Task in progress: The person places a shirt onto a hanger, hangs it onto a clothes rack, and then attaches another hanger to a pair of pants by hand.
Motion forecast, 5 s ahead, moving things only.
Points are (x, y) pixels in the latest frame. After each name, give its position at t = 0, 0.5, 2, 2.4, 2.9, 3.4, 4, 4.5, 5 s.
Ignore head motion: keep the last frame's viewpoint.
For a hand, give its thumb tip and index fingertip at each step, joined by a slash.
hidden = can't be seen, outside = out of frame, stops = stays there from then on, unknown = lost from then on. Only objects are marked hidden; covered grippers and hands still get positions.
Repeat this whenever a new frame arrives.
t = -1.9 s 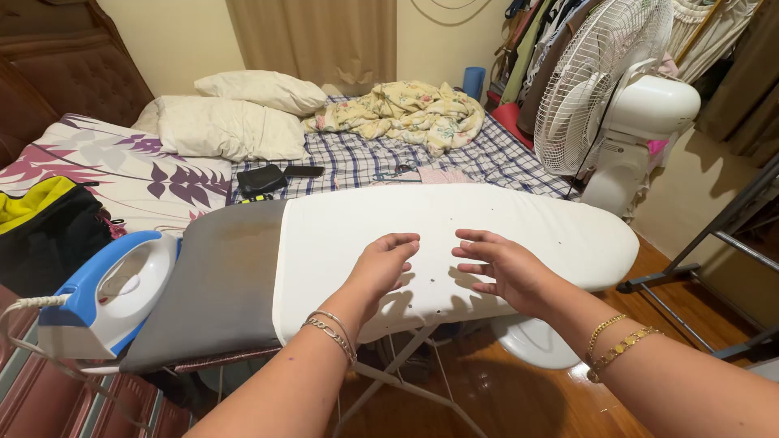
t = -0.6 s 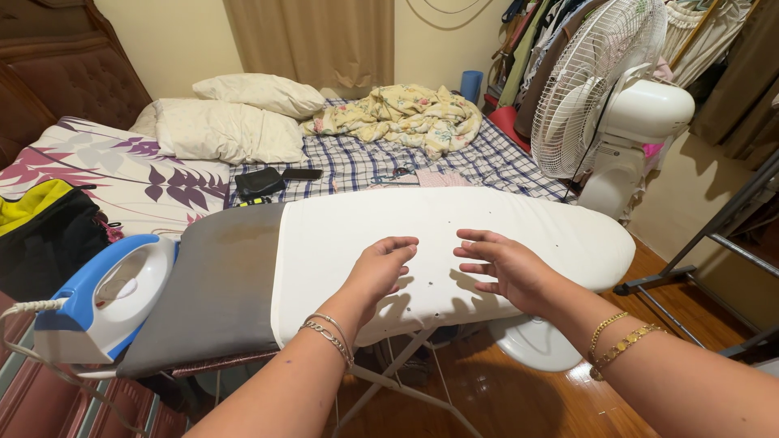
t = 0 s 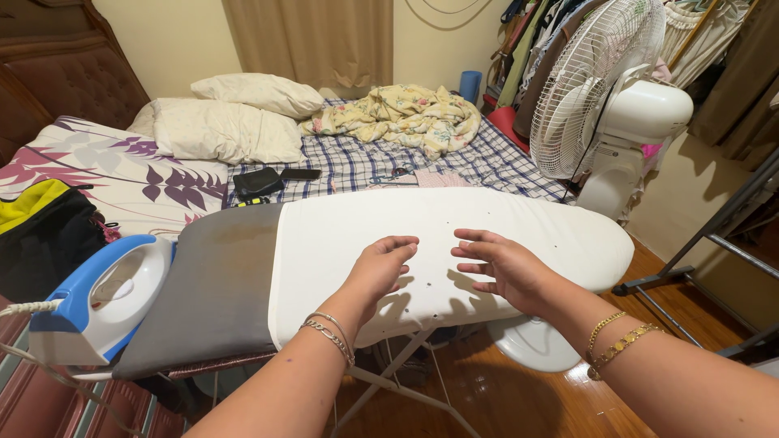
white and grey ironing board: (355, 258) (355, 258) (385, 275) (381, 296) (392, 287) (376, 310) (375, 280) (203, 323) (203, 323)
left hand: (411, 248)/(418, 246) (414, 249)/(421, 247) (290, 303)/(285, 315) (236, 303)/(232, 314) (303, 316)/(236, 316) (508, 353)/(468, 300) (520, 260)/(504, 248) (510, 186)/(498, 189) (454, 138)/(448, 141)
right hand: (464, 246)/(454, 236) (464, 248)/(453, 237) (492, 330)/(470, 346) (444, 376)/(419, 403) (458, 391)/(443, 421) (595, 301)/(581, 309) (548, 217)/(539, 226) (547, 154)/(538, 161) (471, 115)/(467, 121)

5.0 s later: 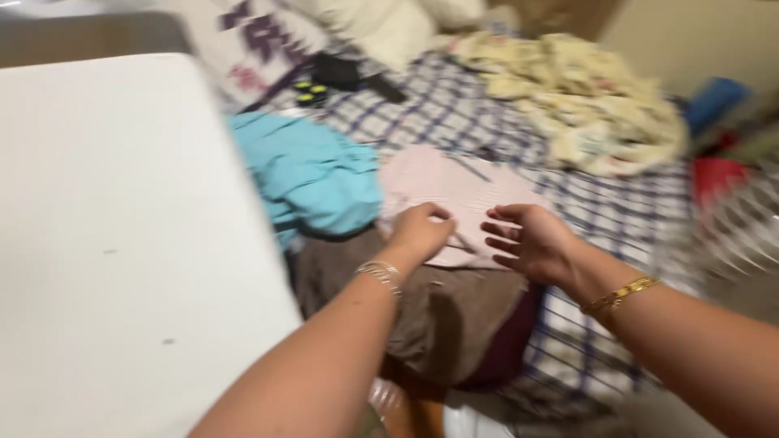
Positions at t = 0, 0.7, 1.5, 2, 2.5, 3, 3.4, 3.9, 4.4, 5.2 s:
pink tweed shirt: (460, 201) (460, 201) (461, 228) (471, 237) (475, 192) (514, 70) (508, 22) (451, 113) (520, 217) outside
blue plastic hanger: (467, 167) (466, 152) (465, 144) (479, 148) (481, 104) outside outside outside (570, 46) hidden
left hand: (450, 225)/(446, 221) (427, 131)/(422, 135) (443, 146)/(428, 136) (439, 169)/(436, 150) (427, 104)/(426, 108) outside outside outside (554, 65)/(498, 69) unknown
right hand: (498, 211)/(488, 216) (435, 114)/(428, 123) (489, 151)/(495, 156) (503, 157)/(502, 155) (503, 112)/(497, 106) outside outside outside (599, 67)/(560, 52) (554, 296)/(483, 256)

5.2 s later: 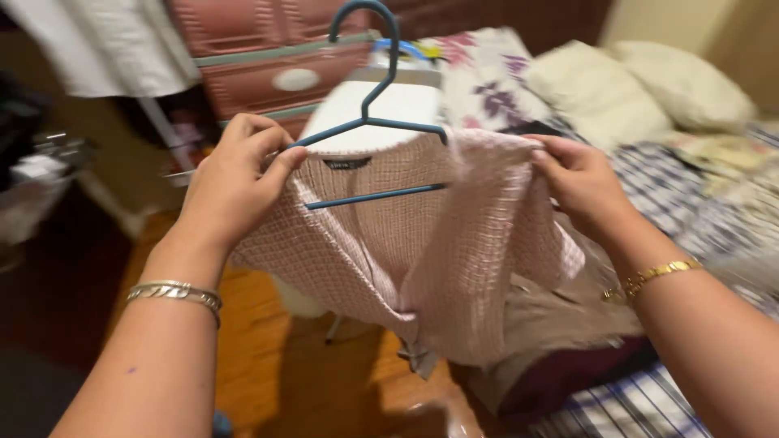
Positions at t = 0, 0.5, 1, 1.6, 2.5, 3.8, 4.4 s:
pink tweed shirt: (420, 249) (188, 296) (154, 274) (110, 187) (127, 123) (107, 4) outside
blue plastic hanger: (365, 131) (128, 112) (85, 132) (99, 92) (160, 87) outside outside
left hand: (301, 152)/(289, 153) outside outside (20, 83)/(14, 82) (110, 77)/(109, 76) outside outside
right hand: (532, 157)/(517, 146) (265, 158)/(256, 131) (161, 159)/(160, 127) (160, 120)/(157, 102) (157, 92)/(161, 81) outside outside

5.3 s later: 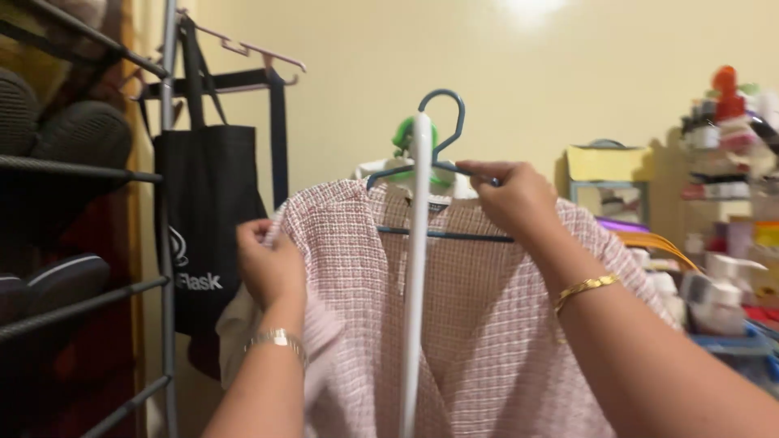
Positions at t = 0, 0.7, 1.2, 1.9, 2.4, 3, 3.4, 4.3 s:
pink tweed shirt: (450, 328) (449, 333) (432, 331) (426, 345) (452, 374) (413, 366) (445, 367) (416, 369)
blue plastic hanger: (436, 170) (418, 173) (426, 167) (423, 182) hidden hidden hidden hidden
left hand: (285, 235)/(276, 223) (382, 256)/(368, 229) (416, 278)/(380, 218) outside outside outside (348, 416)/(328, 405) (298, 361)/(284, 357)
right hand: (474, 179)/(465, 168) (461, 182)/(453, 174) (462, 188)/(444, 164) outside/(436, 398) outside outside outside/(578, 429) (556, 387)/(549, 383)

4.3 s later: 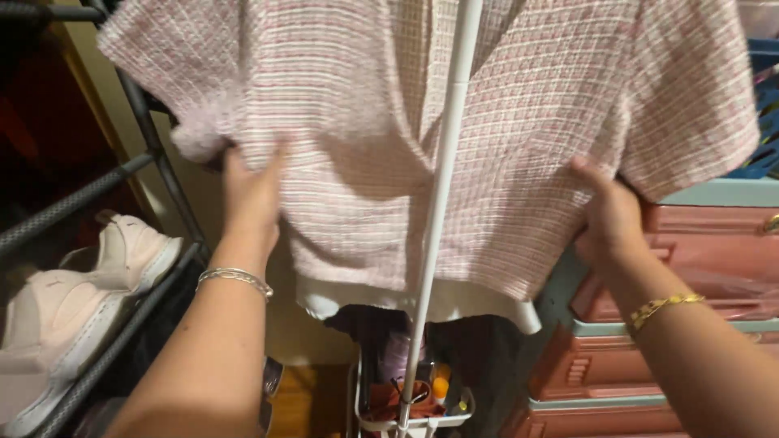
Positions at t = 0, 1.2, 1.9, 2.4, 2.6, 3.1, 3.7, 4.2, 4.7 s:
pink tweed shirt: (420, 146) (416, 152) (444, 138) (448, 137) (449, 132) (424, 148) (417, 154) (407, 147) (423, 153)
left hand: (283, 139)/(267, 135) (333, 276)/(315, 273) (399, 141)/(428, 101) (441, 130)/(428, 110) (423, 116)/(416, 119) (267, 139)/(274, 157) (219, 122)/(240, 151) (150, 106)/(177, 108) (277, 145)/(262, 148)
right hand: (576, 162)/(565, 158) (545, 259)/(540, 257) (547, 226)/(558, 245) (585, 155)/(585, 163) (608, 171)/(593, 184) (418, 226)/(423, 229) (359, 256)/(358, 282) (368, 253)/(363, 253) (402, 271)/(400, 268)

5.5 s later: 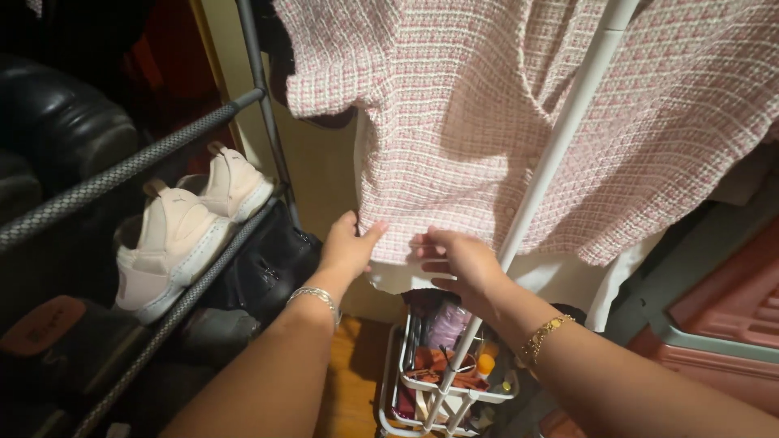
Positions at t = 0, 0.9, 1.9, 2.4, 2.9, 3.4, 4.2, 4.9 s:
pink tweed shirt: (517, 122) (560, 103) (610, 124) hidden hidden hidden hidden hidden
left hand: (387, 223)/(374, 226) (537, 98)/(559, 53) outside unknown
right hand: (431, 234)/(418, 246) (653, 227)/(677, 234) outside unknown

